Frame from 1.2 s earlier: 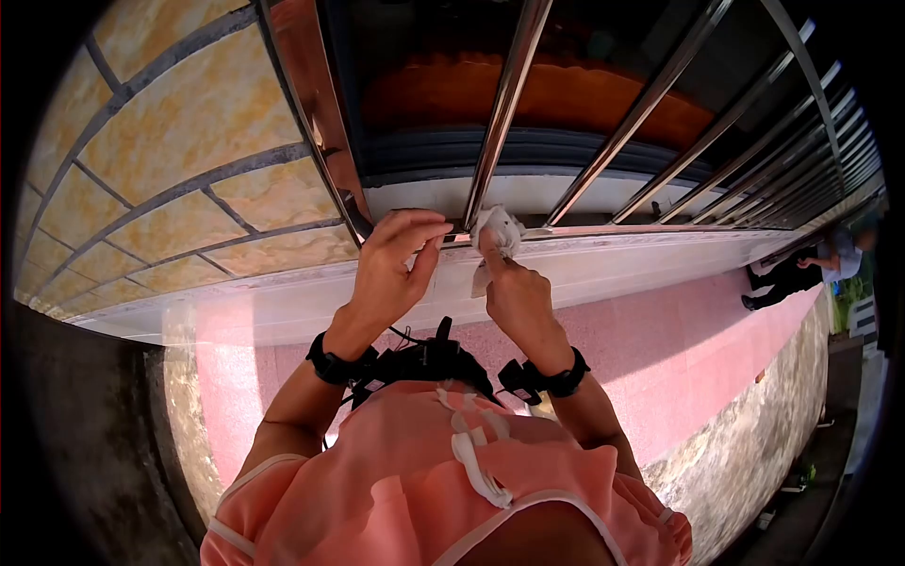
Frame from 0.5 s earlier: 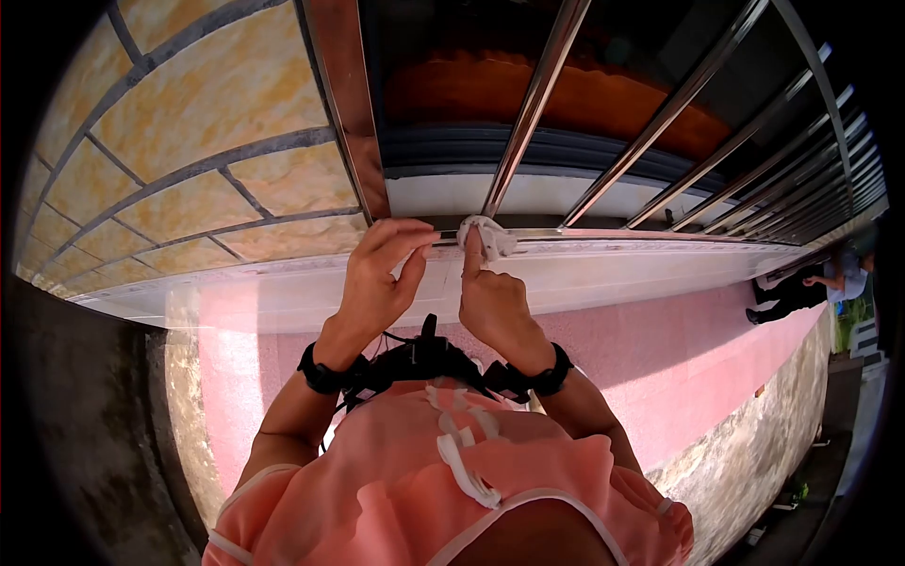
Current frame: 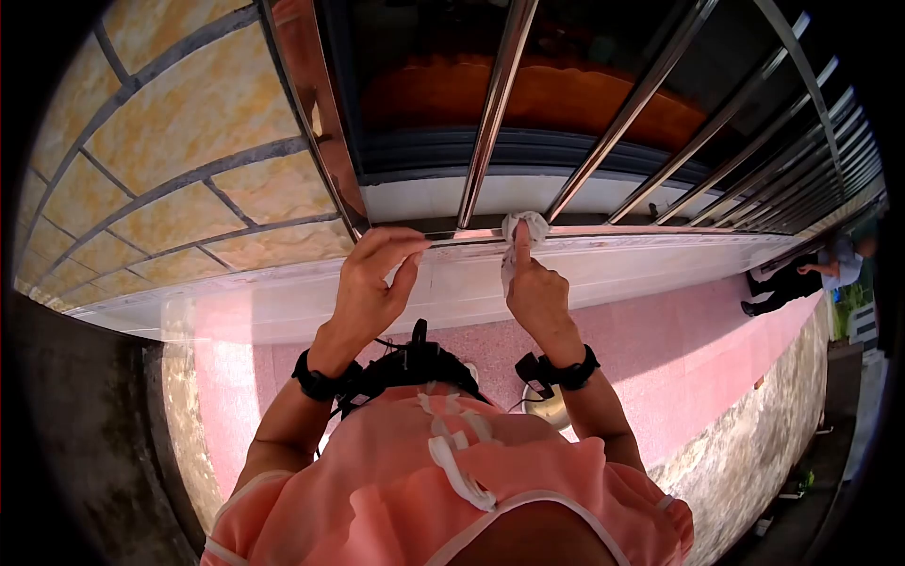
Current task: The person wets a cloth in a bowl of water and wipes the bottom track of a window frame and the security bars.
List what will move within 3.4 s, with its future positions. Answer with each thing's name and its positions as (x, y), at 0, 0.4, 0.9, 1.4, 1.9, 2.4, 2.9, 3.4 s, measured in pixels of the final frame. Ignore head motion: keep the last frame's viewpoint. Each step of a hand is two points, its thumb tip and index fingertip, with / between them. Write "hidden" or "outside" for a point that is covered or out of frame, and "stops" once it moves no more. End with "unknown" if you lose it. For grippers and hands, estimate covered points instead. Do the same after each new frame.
white cloth: (523, 232) (500, 220) (488, 233) (452, 229) (511, 185) (500, 191) (490, 196) (488, 192)
left hand: (412, 258)/(424, 244) (431, 263)/(439, 237) (434, 258)/(440, 219) (421, 257)/(424, 218) (428, 262)/(432, 237) (423, 268)/(427, 248) (497, 311)/(500, 276) (512, 312)/(521, 278)
right hand: (520, 276)/(528, 225) (487, 265)/(484, 209) (482, 275)/(476, 227) (450, 272)/(441, 218) (522, 210)/(513, 180) (503, 187)/(503, 176) (493, 197)/(486, 193) (489, 188)/(490, 178)

